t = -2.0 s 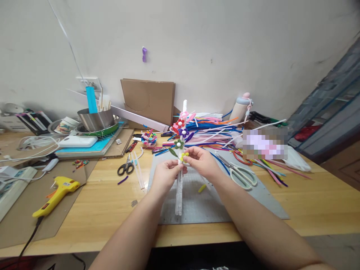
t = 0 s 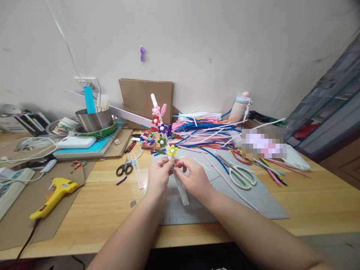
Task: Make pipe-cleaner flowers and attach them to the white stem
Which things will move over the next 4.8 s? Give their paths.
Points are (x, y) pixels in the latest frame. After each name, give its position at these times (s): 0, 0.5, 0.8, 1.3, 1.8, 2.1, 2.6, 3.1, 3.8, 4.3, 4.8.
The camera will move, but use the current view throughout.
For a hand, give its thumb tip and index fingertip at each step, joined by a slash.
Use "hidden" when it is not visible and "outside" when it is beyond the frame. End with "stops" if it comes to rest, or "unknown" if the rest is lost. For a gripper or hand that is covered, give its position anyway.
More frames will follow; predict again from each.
white stem with colorful pipe-cleaner flowers: (168, 148) (179, 152) (182, 153) (183, 152) (186, 153) (186, 153) (186, 154) (179, 152) (179, 153) (182, 152) (182, 151)
yellow pipe-cleaner flower: (172, 151) (182, 156) (185, 159) (190, 154) (193, 157) (193, 157) (192, 158) (194, 152) (184, 160) stops
left hand: (177, 158)/(176, 160) (185, 163)/(184, 165) (187, 165)/(185, 168) (186, 166)/(185, 168) (186, 166)/(187, 166) (186, 166)/(187, 166) (186, 166)/(186, 168) (184, 164)/(180, 166) stops
right hand: (177, 169)/(176, 169) (184, 159)/(183, 153) (184, 162)/(184, 160) (187, 158)/(187, 157) (184, 161)/(183, 160) (184, 161)/(182, 159) (183, 162)/(182, 160) (193, 152)/(189, 150) (183, 164)/(180, 158) (185, 162)/(183, 156) (185, 158)/(185, 151)

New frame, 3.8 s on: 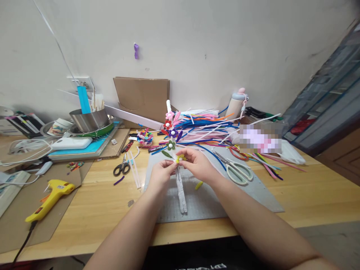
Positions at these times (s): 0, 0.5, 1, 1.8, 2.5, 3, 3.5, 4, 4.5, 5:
white stem with colorful pipe-cleaner flowers: (175, 151) (178, 150) (178, 149) (177, 148) (165, 142) (167, 143) (166, 144) (171, 146) (178, 150) (171, 147)
yellow pipe-cleaner flower: (179, 158) (181, 157) (179, 156) (178, 154) (171, 150) (172, 151) (170, 153) (174, 154) (179, 156) (173, 152)
left hand: (180, 163)/(176, 164) (182, 163)/(178, 165) (181, 162)/(178, 164) (180, 160)/(177, 162) (173, 157)/(169, 160) (173, 157)/(172, 161) (176, 159)/(174, 164) (177, 161)/(175, 165) (182, 164)/(180, 168) (177, 160)/(174, 163)
right hand: (179, 162)/(176, 156) (181, 160)/(179, 154) (180, 156)/(181, 149) (181, 154)/(182, 150) (171, 162)/(170, 168) (174, 161)/(174, 167) (171, 162)/(171, 169) (182, 156)/(184, 161) (180, 158)/(182, 156) (180, 156)/(178, 157)

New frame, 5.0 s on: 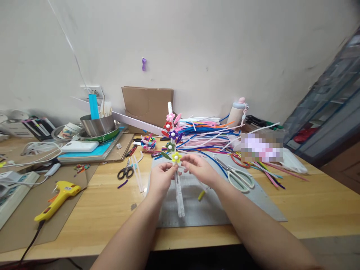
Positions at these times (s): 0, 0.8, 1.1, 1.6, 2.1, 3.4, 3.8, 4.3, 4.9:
white stem with colorful pipe-cleaner flowers: (174, 152) (179, 153) (180, 154) (181, 155) (182, 154) (183, 152) (185, 152) (214, 179) (186, 151)
yellow pipe-cleaner flower: (176, 157) (181, 159) (182, 161) (183, 161) (183, 160) (185, 158) (187, 159) (203, 185) (181, 164)
left hand: (180, 165)/(178, 168) (185, 167)/(180, 170) (185, 168)/(182, 171) (184, 170)/(181, 172) (184, 169)/(181, 171) (184, 168)/(185, 168) (183, 169)/(185, 171) (187, 180)/(193, 181) (183, 173)/(185, 175)
right hand: (183, 161)/(181, 162) (185, 170)/(188, 176) (183, 171)/(180, 167) (180, 170)/(180, 166) (180, 169)/(182, 166) (182, 168)/(182, 166) (196, 182)/(192, 186) (193, 161)/(195, 164) (196, 168)/(188, 171)

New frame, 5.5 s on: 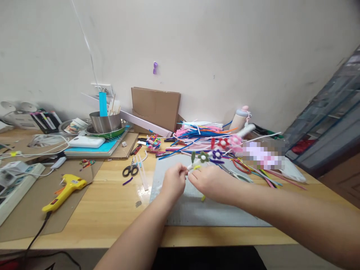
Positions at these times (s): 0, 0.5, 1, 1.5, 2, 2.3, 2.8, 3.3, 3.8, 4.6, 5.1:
white stem with colorful pipe-cleaner flowers: (201, 158) (210, 172) (190, 147) (209, 171) (197, 155) (185, 148) (182, 149) (187, 150) (193, 156) (190, 155) (188, 154)
yellow pipe-cleaner flower: (197, 168) (201, 181) (189, 156) (191, 161) (193, 168) (184, 154) (183, 155) (187, 157) (193, 161) stops
left hand: (187, 171)/(189, 174) (195, 177)/(192, 178) (186, 163)/(183, 166) (185, 173)/(190, 177) (191, 171)/(189, 172) (184, 162)/(183, 161) (187, 166)/(184, 167) (191, 166)/(188, 168) (194, 171)/(192, 172) (192, 170)/(190, 171) (192, 169)/(189, 170)
right hand: (198, 181)/(195, 182) (202, 167)/(197, 172) (196, 174)/(191, 173) (198, 173)/(195, 174) unknown

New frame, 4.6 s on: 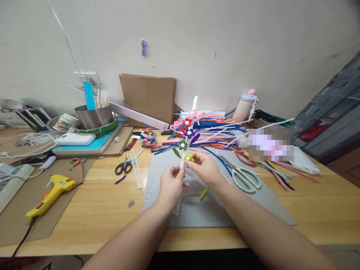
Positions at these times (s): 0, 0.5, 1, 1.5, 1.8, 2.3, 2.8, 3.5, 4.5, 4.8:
yellow pipe-cleaner flower: (188, 157) (187, 157) (188, 155) (187, 158) (187, 157) (189, 157) (186, 156) (187, 157) (191, 155) (193, 152)
right hand: (184, 161)/(186, 160) (186, 159)/(185, 159) (186, 158)/(186, 158) (187, 159)/(190, 159) (185, 164)/(188, 155) (185, 162)/(191, 154) (187, 161)/(188, 154) (187, 157)/(187, 155) (183, 164)/(183, 165) (186, 161)/(185, 163)

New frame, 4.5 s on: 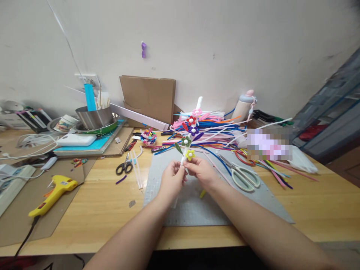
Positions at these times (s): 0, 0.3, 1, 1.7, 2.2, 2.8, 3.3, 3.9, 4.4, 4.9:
left hand: (186, 165)/(182, 165) (188, 167)/(186, 165) (186, 170)/(185, 167) (187, 170)/(185, 165) (187, 170)/(188, 167) (186, 165)/(188, 167) (188, 165)/(187, 166) (187, 164)/(186, 171) (185, 164)/(184, 169) (187, 166)/(187, 172)
right hand: (183, 163)/(183, 165) (185, 161)/(184, 163) (183, 161)/(184, 162) (186, 160)/(187, 162) (185, 160)/(186, 161) (185, 160)/(188, 162) (185, 160)/(186, 164) (184, 162)/(184, 166) (194, 153)/(189, 155) (189, 156)/(188, 154)

